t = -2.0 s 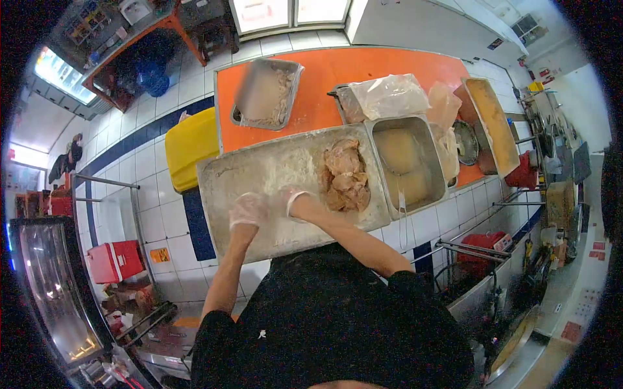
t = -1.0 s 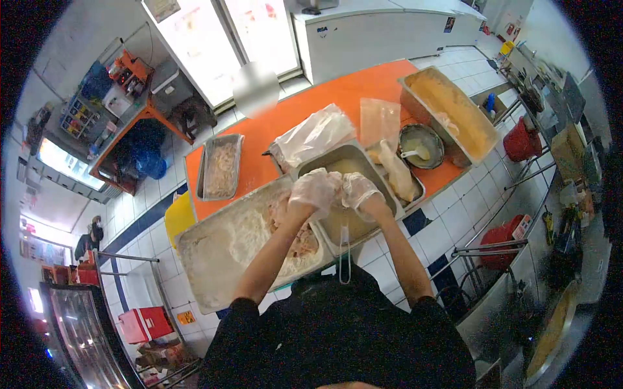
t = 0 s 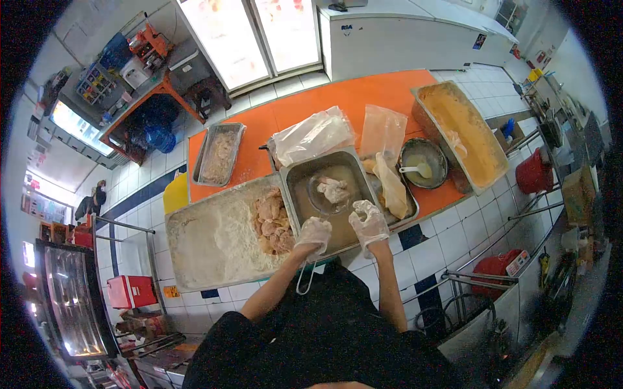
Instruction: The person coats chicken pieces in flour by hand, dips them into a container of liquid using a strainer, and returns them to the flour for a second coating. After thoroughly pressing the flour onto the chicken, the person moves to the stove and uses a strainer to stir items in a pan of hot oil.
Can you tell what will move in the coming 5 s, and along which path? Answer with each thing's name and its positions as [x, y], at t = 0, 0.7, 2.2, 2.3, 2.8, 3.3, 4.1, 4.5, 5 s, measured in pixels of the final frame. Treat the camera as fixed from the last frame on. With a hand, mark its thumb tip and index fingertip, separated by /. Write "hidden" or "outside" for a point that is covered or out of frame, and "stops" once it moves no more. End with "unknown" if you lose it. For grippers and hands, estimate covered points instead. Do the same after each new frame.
wire strainer with long handle: [330, 194] [318, 204] [336, 195] stops
single floured chicken piece: [333, 190] [318, 194] [268, 205] [257, 212] hidden hidden hidden hidden hidden
pile of chicken pieces: [273, 222] [273, 222] [273, 222] [273, 222] [273, 222] [273, 222] [298, 227] [268, 225] [270, 225]
left hand: [326, 232]/[326, 229] [308, 252]/[309, 247] [276, 216]/[273, 208] [258, 223]/[252, 214] [218, 233]/[203, 230] [254, 221]/[247, 218] [269, 216]/[264, 212] [258, 227]/[253, 216] [263, 211]/[263, 204]
right hand: [356, 214]/[360, 206] [355, 205]/[353, 200] [259, 238]/[272, 234] [240, 257]/[250, 247] [239, 241]/[241, 236] [254, 224]/[257, 225] [263, 230]/[261, 238] [260, 223]/[265, 227] [251, 213]/[264, 200]

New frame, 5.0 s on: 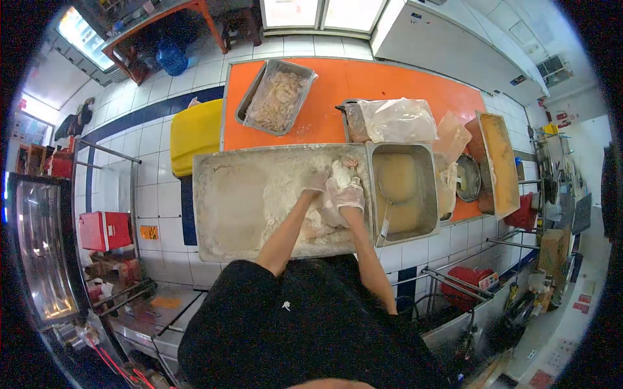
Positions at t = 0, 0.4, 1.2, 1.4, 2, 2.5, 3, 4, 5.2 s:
pile of chicken pieces: [336, 196] [313, 199] [309, 197] [298, 198] [295, 201] [298, 197] [294, 196] [289, 207] [289, 205]
left hand: [325, 178]/[324, 169] [294, 191]/[291, 180] [288, 213]/[285, 204] [280, 206]/[276, 195] [266, 220]/[266, 211] [289, 208]/[286, 193] [276, 193]/[274, 188] [273, 190]/[272, 178] [273, 181]/[271, 174]
right hand: [334, 184]/[347, 171] [304, 199]/[304, 189] [324, 197]/[324, 195] [305, 193]/[299, 192] [332, 199]/[334, 194] [326, 190]/[317, 192] [309, 178]/[312, 172] [302, 183]/[295, 183] [311, 179]/[314, 175]

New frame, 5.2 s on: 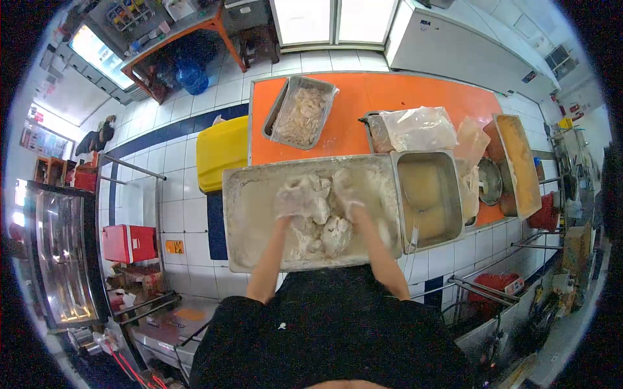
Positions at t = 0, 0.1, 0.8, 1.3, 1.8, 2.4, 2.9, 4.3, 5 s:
left hand: [302, 194]/[299, 187] [313, 198]/[310, 189] [315, 196]/[312, 189] [300, 229]/[305, 220] [282, 215]/[283, 205] [299, 206]/[304, 199] [307, 217]/[308, 208] [300, 223]/[301, 212] [296, 194]/[295, 186]
right hand: [339, 190]/[341, 186] [328, 191]/[327, 190] [330, 185]/[330, 185] [336, 208]/[335, 206] [347, 201]/[346, 198] [346, 202]/[338, 203] [333, 218]/[329, 206] [326, 217]/[320, 217] [330, 189]/[334, 184]

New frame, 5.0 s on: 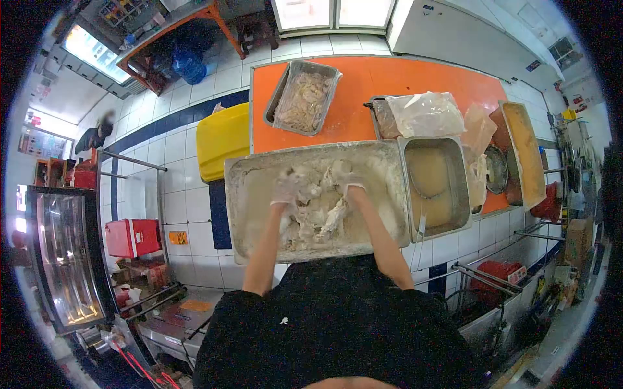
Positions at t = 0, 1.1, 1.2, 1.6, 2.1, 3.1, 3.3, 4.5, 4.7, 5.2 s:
pile of chicken pieces: [313, 204] [297, 206] [297, 206] [297, 206] [311, 204] [317, 225] [319, 228] [323, 204] stops
left hand: [300, 181]/[299, 173] [360, 204]/[356, 200] [357, 206]/[356, 201] [311, 187]/[312, 179] [286, 180]/[281, 173] [277, 223]/[282, 212] [291, 213]/[291, 208] [312, 196]/[311, 186] [293, 206]/[293, 196] [314, 205]/[314, 195]
right hand: [336, 176]/[339, 171] [359, 170]/[344, 168] [363, 168]/[350, 167] [327, 219]/[329, 212] [329, 171]/[333, 167] [356, 212]/[354, 212] [343, 207]/[337, 210] [338, 190]/[334, 187] [356, 200]/[357, 194] [334, 212]/[331, 207]

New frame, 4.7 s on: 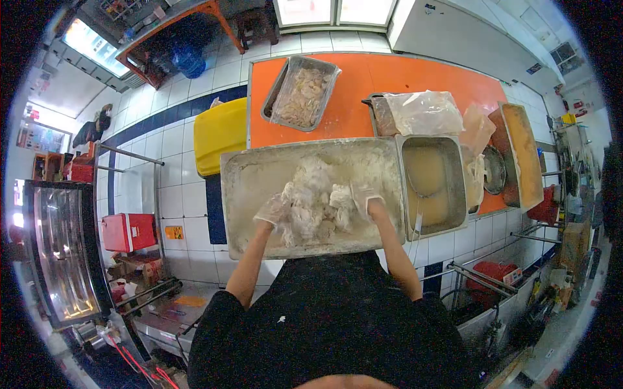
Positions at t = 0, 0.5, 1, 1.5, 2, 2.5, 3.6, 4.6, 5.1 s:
pile of chicken pieces: [314, 204] [317, 204] [320, 196] [319, 199] [322, 195] [321, 196] [325, 191] [325, 190] [319, 199]
left hand: [289, 202]/[289, 191] [310, 201]/[310, 191] [291, 204]/[295, 187] [312, 187]/[314, 172] [295, 207]/[299, 191] [297, 203]/[299, 193] [318, 197]/[315, 192] [316, 187]/[317, 183] [308, 175]/[301, 169]
right hand: [352, 197]/[353, 191] [330, 208]/[327, 203] [355, 193]/[355, 188] [339, 185]/[335, 179] [355, 200]/[356, 193] [359, 192]/[359, 183] [345, 192]/[340, 193] [347, 195]/[342, 189] [338, 173]/[346, 165]

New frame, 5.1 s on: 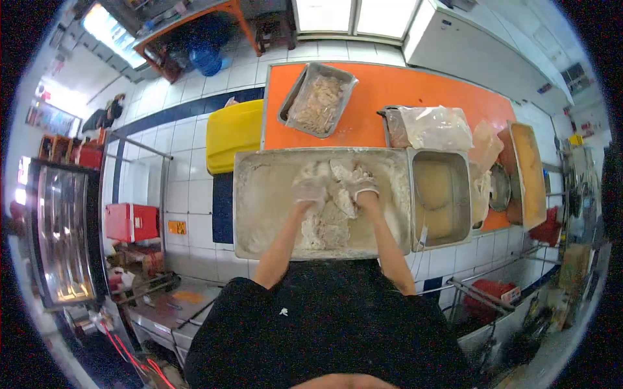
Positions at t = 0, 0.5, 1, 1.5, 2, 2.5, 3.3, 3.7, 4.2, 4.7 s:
left hand: [320, 181]/[313, 174] [308, 195]/[309, 193] [316, 202]/[320, 193] [325, 184]/[325, 181] [339, 209]/[335, 203] [363, 210]/[359, 203] [370, 203]/[367, 191] [354, 208]/[354, 200] [307, 174]/[320, 171] [298, 183]/[293, 181]
right hand: [349, 180]/[357, 173] [362, 201]/[365, 191] unknown

